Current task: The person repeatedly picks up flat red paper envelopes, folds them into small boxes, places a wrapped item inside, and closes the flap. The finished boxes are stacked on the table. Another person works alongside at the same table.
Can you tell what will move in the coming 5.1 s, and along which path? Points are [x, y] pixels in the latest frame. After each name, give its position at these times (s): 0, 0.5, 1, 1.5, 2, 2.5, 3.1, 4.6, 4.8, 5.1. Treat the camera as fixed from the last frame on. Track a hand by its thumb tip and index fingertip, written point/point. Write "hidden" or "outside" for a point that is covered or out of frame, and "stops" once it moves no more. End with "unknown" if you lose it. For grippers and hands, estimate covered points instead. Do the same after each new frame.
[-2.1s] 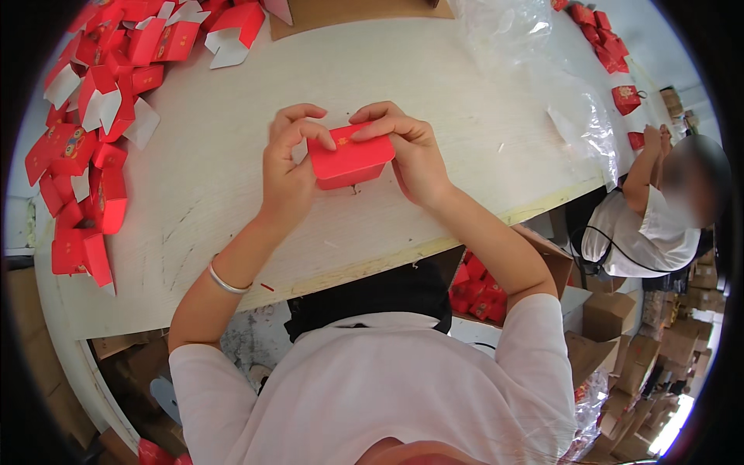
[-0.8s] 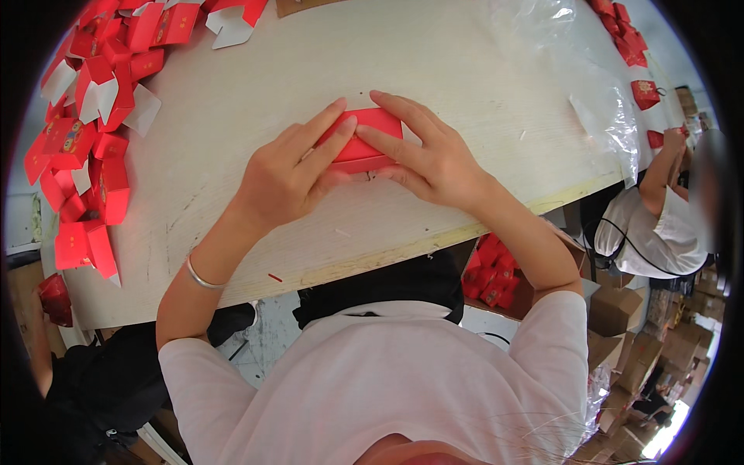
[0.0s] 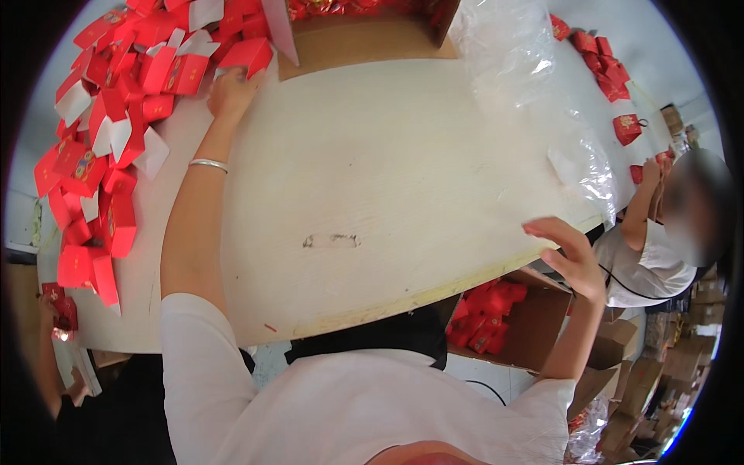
small red paper box: [245, 58] [240, 172] [200, 180] stops
large red cardboard carton: [363, 29] [363, 29] [363, 29] outside [395, 27] outside outside hidden hidden outside
left hand: [259, 77]/[239, 78] [211, 210]/[193, 191] [164, 205]/[155, 173] outside/[247, 23] [253, 7]/[276, 24] outside outside [501, 287]/[574, 229] [389, 304]/[450, 284] [377, 229]/[414, 212]
right hand: [536, 256]/[527, 227] [393, 45]/[396, 16] outside outside [556, 114]/[561, 91] [505, 27]/[507, 8] outside unknown

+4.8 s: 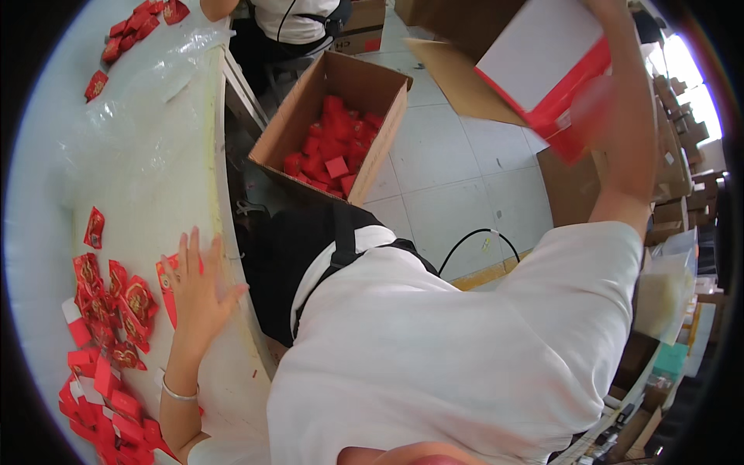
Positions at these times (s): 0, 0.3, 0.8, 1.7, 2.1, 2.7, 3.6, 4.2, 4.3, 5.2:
large red cardboard carton: hidden [523, 148] [450, 178] hidden hidden hidden hidden hidden hidden hidden
small red paper box with tiger print: [174, 287] [174, 287] [174, 287] [178, 375] [182, 359] [172, 314] [174, 305] [169, 309] [169, 313] [171, 322]
red and gold snack packet: [137, 307] [137, 307] [137, 307] [136, 310] [123, 280] [149, 332] [173, 327] [171, 314] [171, 315] hidden
left hand: [234, 285]/[210, 237] [191, 287]/[172, 262] [169, 391]/[150, 392] [197, 357]/[177, 372] [197, 339]/[171, 359] [180, 316]/[160, 327] [188, 305]/[165, 325] [181, 305]/[160, 327] [175, 311]/[158, 326] [177, 341]/[173, 331]

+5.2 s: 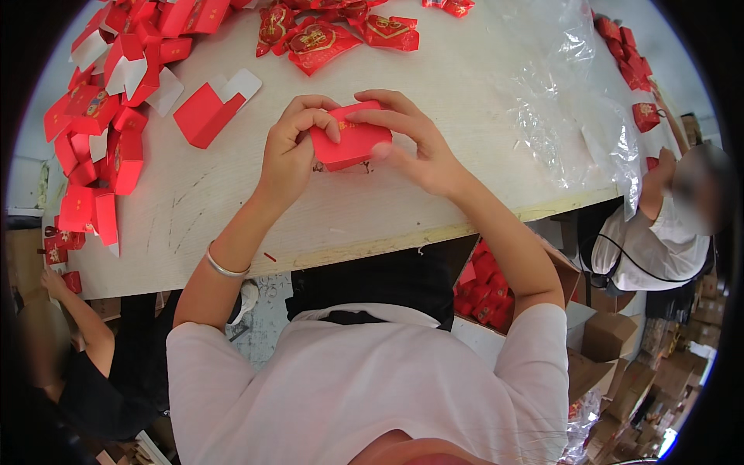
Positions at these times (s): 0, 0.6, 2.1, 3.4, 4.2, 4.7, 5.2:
small red paper box: [212, 112] [212, 112] [212, 112] [364, 112] [375, 121] [381, 119] [382, 126]
small red paper box with tiger print: [350, 135] [354, 136] [555, 253] hidden hidden hidden hidden
red and gold snack packet: [389, 31] [389, 31] [389, 31] [468, 91] [363, 114] [361, 119] [379, 129]
left hand: [319, 137]/[336, 137] [343, 135]/[346, 100] [275, 78]/[264, 40] [383, 142]/[345, 86] [386, 149]/[356, 104] [385, 156]/[356, 104] [379, 150]/[356, 95]
right hand: [375, 142]/[356, 118] [376, 134]/[354, 109] [563, 245]/[557, 207] [462, 85]/[478, 68] [391, 114]/[372, 101] [389, 148]/[389, 142] [412, 98]/[393, 90]

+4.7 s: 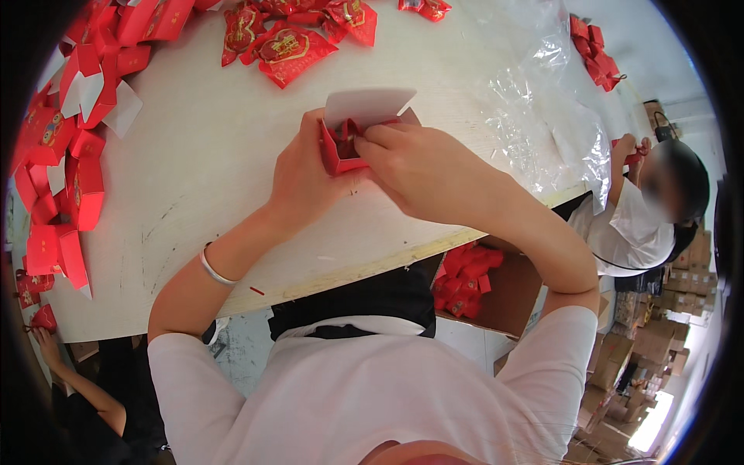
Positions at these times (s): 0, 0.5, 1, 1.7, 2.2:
small red paper box: [360, 135] [364, 143] [357, 151] [372, 157] [370, 162]
red and gold snack packet: [348, 142] [369, 149] [368, 157] hidden hidden
left hand: [367, 174]/[334, 120] [362, 171]/[335, 111] [340, 140]/[345, 113] [352, 183]/[363, 150] [367, 166]/[359, 142]
right hand: [376, 170]/[375, 163] [395, 114]/[374, 104] [378, 127]/[359, 113] [381, 182]/[371, 136] [384, 172]/[374, 139]

